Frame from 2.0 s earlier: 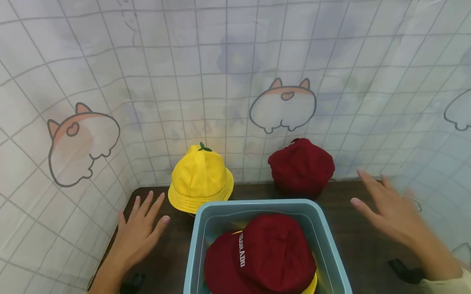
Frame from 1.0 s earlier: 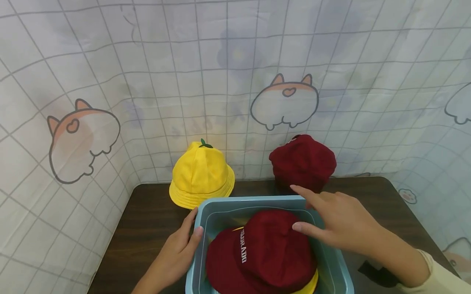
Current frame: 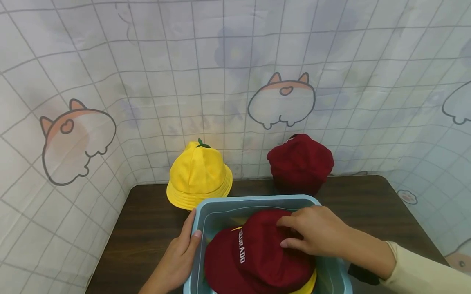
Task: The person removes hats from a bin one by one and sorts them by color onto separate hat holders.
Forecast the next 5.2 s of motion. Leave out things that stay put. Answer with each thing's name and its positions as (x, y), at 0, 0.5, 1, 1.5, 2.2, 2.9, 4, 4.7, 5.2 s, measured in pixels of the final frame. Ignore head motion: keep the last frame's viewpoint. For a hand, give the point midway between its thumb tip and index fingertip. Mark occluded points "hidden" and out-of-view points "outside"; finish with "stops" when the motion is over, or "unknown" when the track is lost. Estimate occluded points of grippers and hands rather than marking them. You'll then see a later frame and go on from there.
maroon Colorado baseball cap: (263, 252) (262, 251) (263, 250) (262, 251) (260, 251) (267, 250) (299, 225) (312, 179) (314, 149)
right hand: (277, 233) (276, 234) (276, 234) (273, 235) (274, 228) (282, 219) (307, 187) (321, 145) (318, 116)

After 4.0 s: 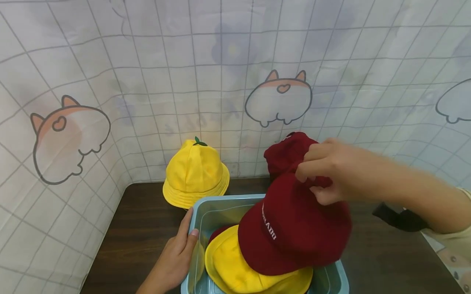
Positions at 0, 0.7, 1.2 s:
maroon Colorado baseball cap: (297, 223) (310, 177) (311, 147)
right hand: (304, 185) (319, 143) (315, 114)

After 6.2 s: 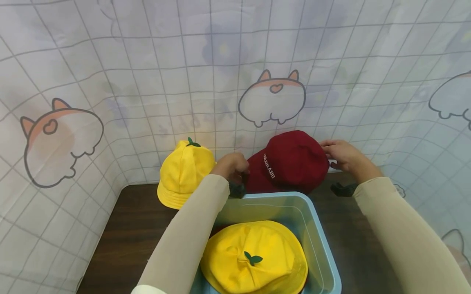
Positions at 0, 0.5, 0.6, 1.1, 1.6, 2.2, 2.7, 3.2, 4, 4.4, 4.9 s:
left hand: (247, 172) (247, 171) (247, 170) (247, 169) (251, 163) (235, 148) (197, 185) (192, 205) (197, 216) stops
right hand: (311, 147) (313, 149) (314, 151) (312, 152) (312, 144) (312, 125) (284, 136) (252, 192) (247, 268) (250, 269) (253, 263)

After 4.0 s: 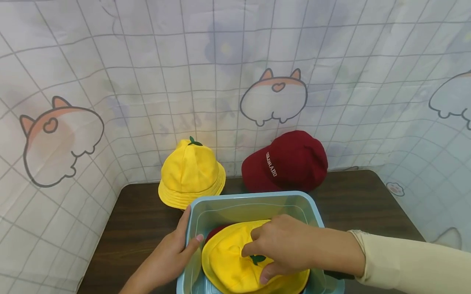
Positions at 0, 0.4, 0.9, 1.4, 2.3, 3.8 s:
yellow bucket hat with green sprout: (250, 256) (251, 257) (251, 257) (251, 257) (255, 252) (249, 187)
right hand: (250, 267) (253, 268) (256, 262) (260, 255) (265, 233) (257, 150)

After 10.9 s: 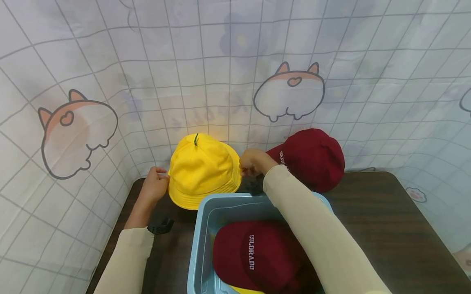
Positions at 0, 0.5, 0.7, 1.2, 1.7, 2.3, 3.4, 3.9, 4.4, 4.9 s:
left hand: (170, 172) (164, 165) (168, 167) (188, 189) (204, 204) (210, 211) stops
right hand: (240, 169) (245, 155) (243, 149) (250, 173) (262, 212) (279, 241) (296, 255) (295, 254) (294, 253) (293, 250)

